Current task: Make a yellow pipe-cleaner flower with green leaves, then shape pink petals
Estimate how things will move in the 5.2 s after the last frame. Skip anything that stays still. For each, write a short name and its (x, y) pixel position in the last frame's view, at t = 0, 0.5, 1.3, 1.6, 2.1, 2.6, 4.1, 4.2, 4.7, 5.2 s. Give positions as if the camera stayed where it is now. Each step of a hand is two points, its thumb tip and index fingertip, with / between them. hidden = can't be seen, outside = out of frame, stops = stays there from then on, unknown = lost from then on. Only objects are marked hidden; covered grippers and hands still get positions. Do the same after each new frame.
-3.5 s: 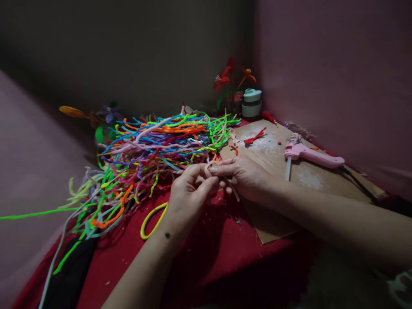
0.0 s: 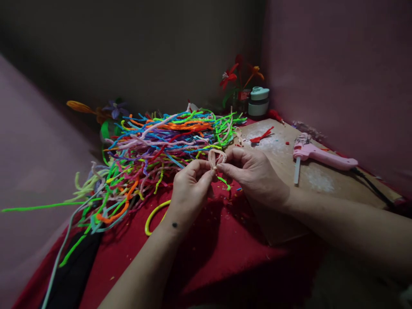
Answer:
pale pink pipe-cleaner petal: (216, 159) (216, 159) (220, 174) (220, 177) (215, 172) (216, 158) (213, 181) stops
left hand: (219, 170)/(217, 172) (220, 169)/(218, 168) (221, 173)/(221, 177) (215, 178)/(215, 179) (214, 168)/(211, 163) (224, 170)/(209, 168) (212, 178)/(212, 184) (212, 177)/(213, 183) (216, 176)/(217, 180) (218, 180)/(217, 186)
right hand: (218, 165)/(222, 170) (217, 161)/(220, 165) (217, 167)/(217, 160) (217, 166)/(218, 162) (215, 166)/(216, 161) (214, 168)/(218, 173) (211, 191)/(222, 196) (212, 193)/(221, 195) (214, 192)/(217, 193) (213, 193)/(213, 195)

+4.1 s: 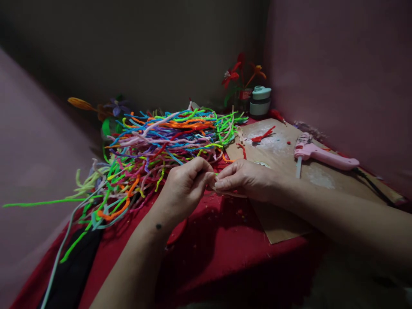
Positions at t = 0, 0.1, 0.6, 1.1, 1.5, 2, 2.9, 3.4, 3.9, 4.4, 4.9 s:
pale pink pipe-cleaner petal: (215, 179) (215, 179) (218, 179) (216, 178) (218, 175) (216, 174) (215, 169) (216, 163) (223, 157) (227, 149) (226, 156)
left hand: (214, 175)/(214, 182) (214, 175)/(215, 181) (218, 174)/(219, 177) (220, 178)/(219, 184) (217, 172)/(219, 174) (212, 167)/(212, 173) (215, 170)/(214, 173) (222, 174)/(220, 177) (212, 166)/(211, 174) (223, 163)/(222, 162) (237, 171)/(233, 185)
right hand: (213, 189)/(224, 194) (214, 190)/(222, 193) (216, 189)/(219, 191) (215, 191)/(214, 193) (216, 183)/(217, 190) (213, 186)/(220, 190) (219, 177)/(215, 181) (213, 172)/(222, 181) (215, 162)/(219, 164) (222, 153)/(223, 151) (219, 160)/(219, 163)

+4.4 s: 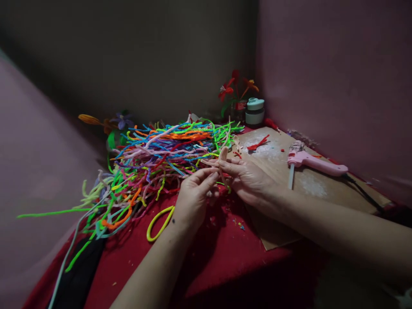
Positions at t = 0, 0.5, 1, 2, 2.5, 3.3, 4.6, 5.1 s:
pale pink pipe-cleaner petal: (221, 160) (221, 166) (219, 165) (213, 174) (213, 174) (210, 180) (214, 183) (215, 171)
left hand: (218, 172)/(218, 171) (231, 180)/(228, 193) (213, 173)/(209, 175) (214, 179)/(214, 178) (214, 181)/(214, 183) (213, 190)/(215, 188) (212, 175)/(216, 181) (217, 180)/(214, 183)
right hand: (216, 163)/(217, 161) (213, 170)/(214, 173) (215, 165)/(221, 174) (213, 180)/(216, 182) (211, 181)/(218, 181) (210, 190)/(215, 190) (213, 190)/(217, 196) (214, 179)/(220, 185)

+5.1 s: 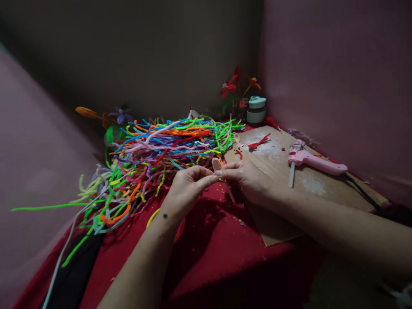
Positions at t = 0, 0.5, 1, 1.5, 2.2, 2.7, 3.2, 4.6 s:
pale pink pipe-cleaner petal: (218, 167) (222, 167) (224, 161) (225, 161) (231, 155) (217, 167) (219, 169) (222, 186)
left hand: (220, 176)/(216, 179) (216, 175)/(213, 181) (220, 173)/(220, 177) (230, 180)/(223, 187) (228, 192)/(223, 198) (213, 171)/(209, 177) (214, 171)/(212, 175) (216, 174)/(217, 175)
right hand: (216, 176)/(222, 181) (215, 173)/(223, 174) (219, 164)/(221, 167) (217, 167)/(221, 169) (223, 158)/(230, 163) (218, 174)/(225, 179) (212, 177)/(222, 181) (218, 188)/(222, 191)

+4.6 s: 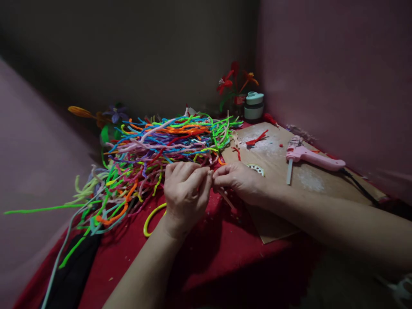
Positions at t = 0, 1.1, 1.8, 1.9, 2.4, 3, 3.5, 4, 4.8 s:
pale pink pipe-cleaner petal: (218, 185) (218, 162) (217, 168) (216, 169) (215, 170) (216, 171) (217, 169) (215, 166) (217, 166)
left hand: (212, 173)/(213, 174) (221, 173)/(215, 174) (210, 167)/(207, 173) (213, 170)/(211, 174) (218, 175)/(215, 174) (212, 173)/(214, 176) (211, 178)/(212, 183) (199, 174)/(203, 163) (212, 175)/(210, 184)
right hand: (214, 187)/(218, 190) (213, 169)/(218, 169) (214, 174)/(220, 174) (213, 173)/(218, 173) (215, 176)/(226, 181) (216, 174)/(224, 180) (216, 173)/(220, 179) (216, 171)/(221, 175) (216, 171)/(218, 176)

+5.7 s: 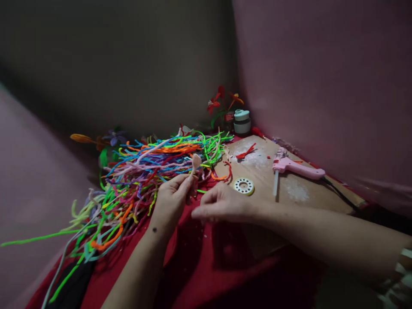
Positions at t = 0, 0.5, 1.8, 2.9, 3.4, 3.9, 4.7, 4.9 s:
pale pink pipe-cleaner petal: (196, 163) (230, 141) hidden hidden hidden hidden hidden hidden
long pale pink pipe cleaner: hidden hidden hidden (218, 141) (219, 123) (221, 98) hidden hidden
left hand: (198, 178)/(202, 183) (230, 151)/(231, 161) (194, 197)/(198, 201) (195, 203)/(199, 202) (196, 202)/(199, 201) (196, 203)/(200, 202) (113, 232)/(127, 229) (104, 239)/(112, 235)
right hand: (192, 216)/(205, 223) (206, 275)/(218, 259) (217, 155)/(212, 156) (218, 142)/(219, 145) unknown

